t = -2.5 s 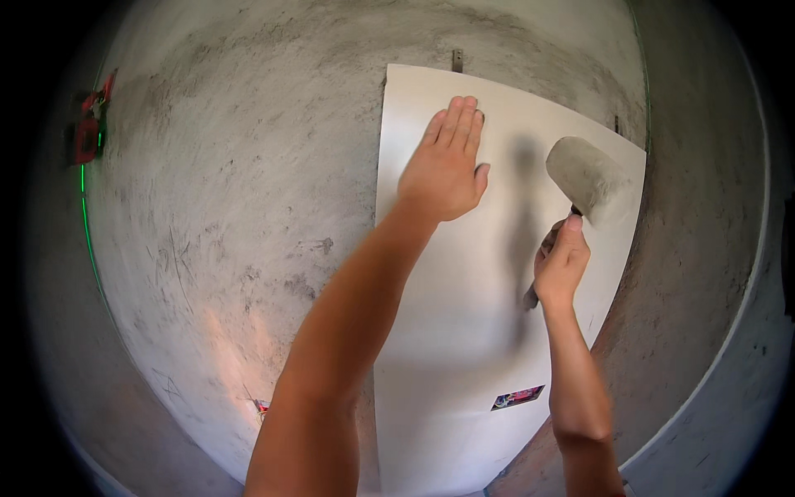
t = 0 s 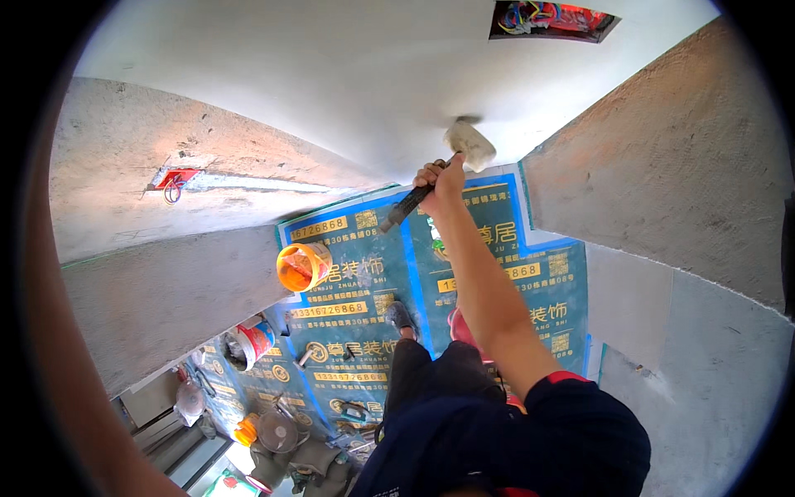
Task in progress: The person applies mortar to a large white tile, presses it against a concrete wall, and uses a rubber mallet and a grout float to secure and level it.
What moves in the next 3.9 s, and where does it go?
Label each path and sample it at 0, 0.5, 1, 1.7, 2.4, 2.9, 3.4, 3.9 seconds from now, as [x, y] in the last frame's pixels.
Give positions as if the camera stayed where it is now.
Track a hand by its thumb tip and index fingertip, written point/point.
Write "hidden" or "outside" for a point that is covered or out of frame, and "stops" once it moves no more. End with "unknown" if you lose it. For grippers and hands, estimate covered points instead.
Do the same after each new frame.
white rubber mallet with black handle: [466, 148] [489, 144] [480, 259] [599, 141] [643, 40] outside hidden hidden
right hand: [473, 163]/[450, 173] [491, 156]/[476, 176] [481, 263]/[470, 286] [583, 166]/[560, 174] [628, 76]/[590, 81] [645, 33]/[619, 39] unknown

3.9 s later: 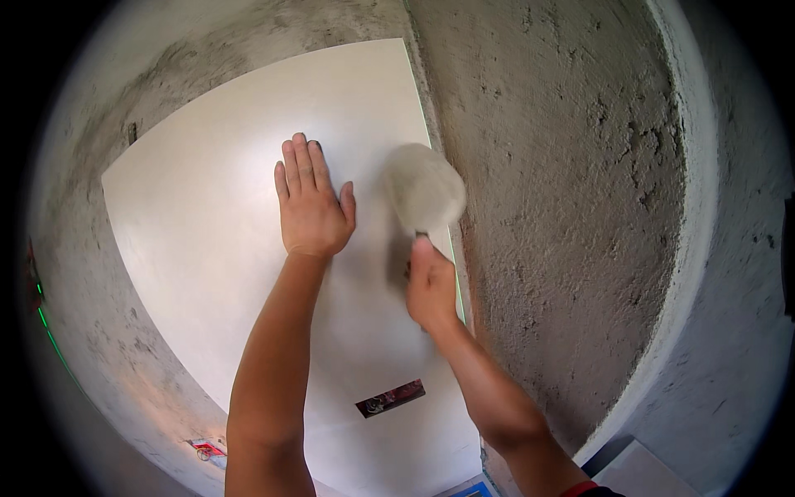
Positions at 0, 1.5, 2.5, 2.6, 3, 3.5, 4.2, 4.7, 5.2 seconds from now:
white rubber mallet with black handle: [424, 199] [393, 107] [216, 110] [221, 122] [225, 125] [208, 125] [153, 126] [149, 121] [159, 133]
left hand: [343, 185]/[309, 145] [280, 177]/[246, 137] unknown
right hand: [413, 238]/[410, 270] [405, 144]/[407, 196] [230, 161]/[262, 184] [225, 162]/[258, 186] [234, 161]/[269, 179] [207, 182]/[231, 216] [161, 176]/[191, 207] [155, 176]/[186, 206] [162, 182]/[192, 214]

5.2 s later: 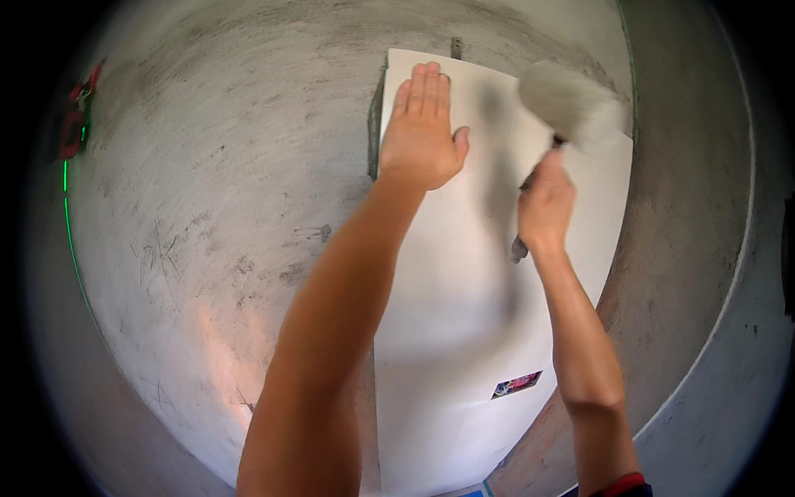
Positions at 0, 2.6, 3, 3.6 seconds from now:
white rubber mallet with black handle: [568, 112] [433, 463] outside [519, 449]
right hand: [550, 147]/[526, 182] [439, 456]/[447, 458] outside [498, 456]/[482, 460]

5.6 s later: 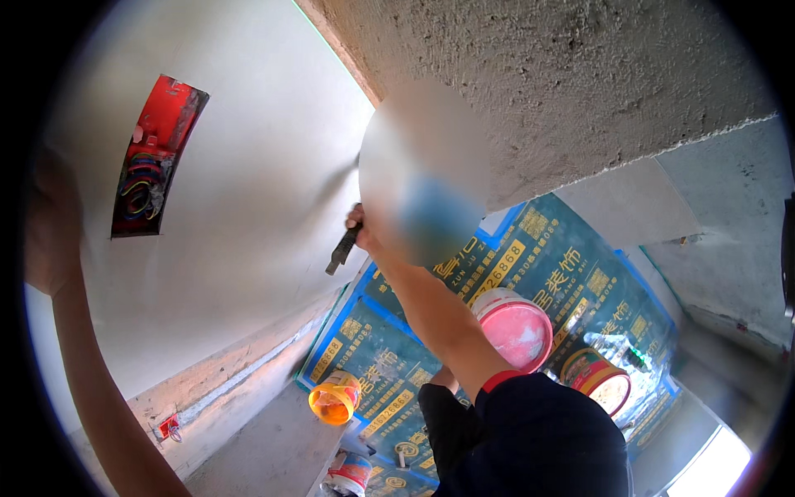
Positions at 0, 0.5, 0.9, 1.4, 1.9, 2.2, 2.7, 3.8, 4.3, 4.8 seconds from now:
white rubber mallet with black handle: [349, 241] [386, 167] [376, 178] [383, 180] hidden hidden hidden hidden hidden hidden
right hand: [388, 182]/[370, 202] [386, 177]/[369, 199] [369, 193]/[353, 220] [392, 206]/[389, 251] [102, 86]/[119, 78] unknown

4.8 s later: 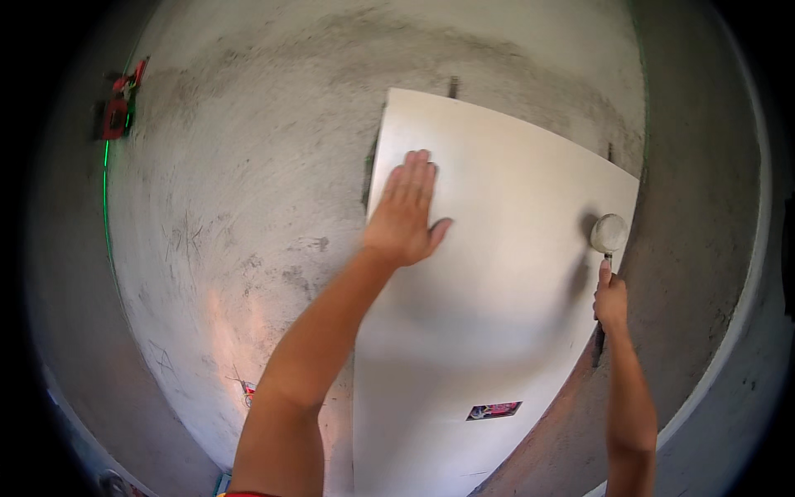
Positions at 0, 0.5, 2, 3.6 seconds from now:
white rubber mallet with black handle: [607, 239] [594, 167] [522, 154] [438, 444]
right hand: [603, 263]/[595, 291] [560, 209]/[540, 235] [504, 192]/[488, 226] [426, 456]/[421, 469]

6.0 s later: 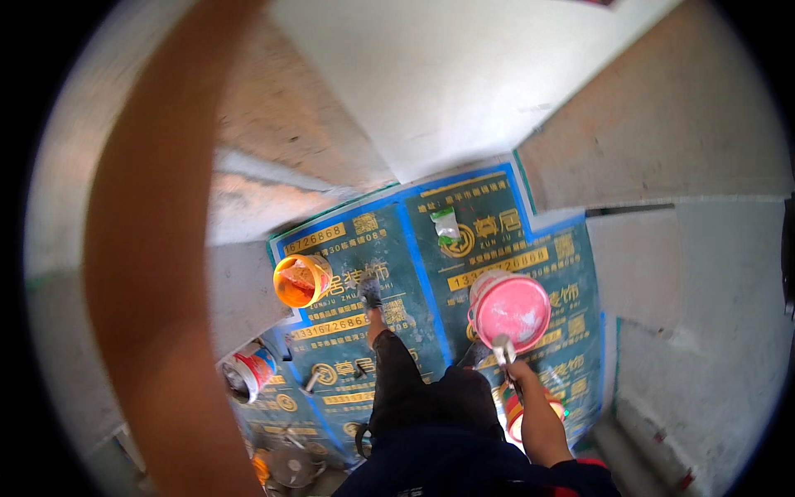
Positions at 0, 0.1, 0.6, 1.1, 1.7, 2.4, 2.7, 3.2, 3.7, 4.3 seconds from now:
white rubber mallet with black handle: [503, 350] [506, 361] [486, 385] [485, 328] [464, 372] [447, 376] [463, 376] [506, 319] stops
right hand: [501, 364]/[504, 373] [507, 371]/[510, 383] [487, 394]/[486, 408] [481, 351]/[482, 367] [474, 377]/[474, 384] [473, 369]/[472, 370] [450, 394]/[448, 396] [485, 327]/[481, 327] [448, 373]/[451, 374] [410, 440]/[410, 440]

